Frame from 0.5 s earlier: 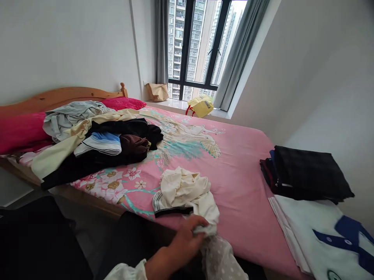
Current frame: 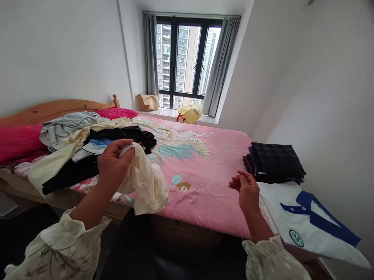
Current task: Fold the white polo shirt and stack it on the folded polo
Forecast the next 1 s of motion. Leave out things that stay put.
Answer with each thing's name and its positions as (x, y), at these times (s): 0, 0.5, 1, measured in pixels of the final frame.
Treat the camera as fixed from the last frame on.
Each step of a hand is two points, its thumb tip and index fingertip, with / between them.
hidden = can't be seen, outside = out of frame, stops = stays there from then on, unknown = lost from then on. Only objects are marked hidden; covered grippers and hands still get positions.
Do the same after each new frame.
cream-white polo shirt: (146, 180) (145, 188) (197, 159)
left hand: (133, 150)/(131, 142) (127, 120)/(120, 109) (143, 132)/(142, 128)
right hand: (239, 174)/(238, 173) (196, 189)/(188, 196) (233, 182)/(232, 177)

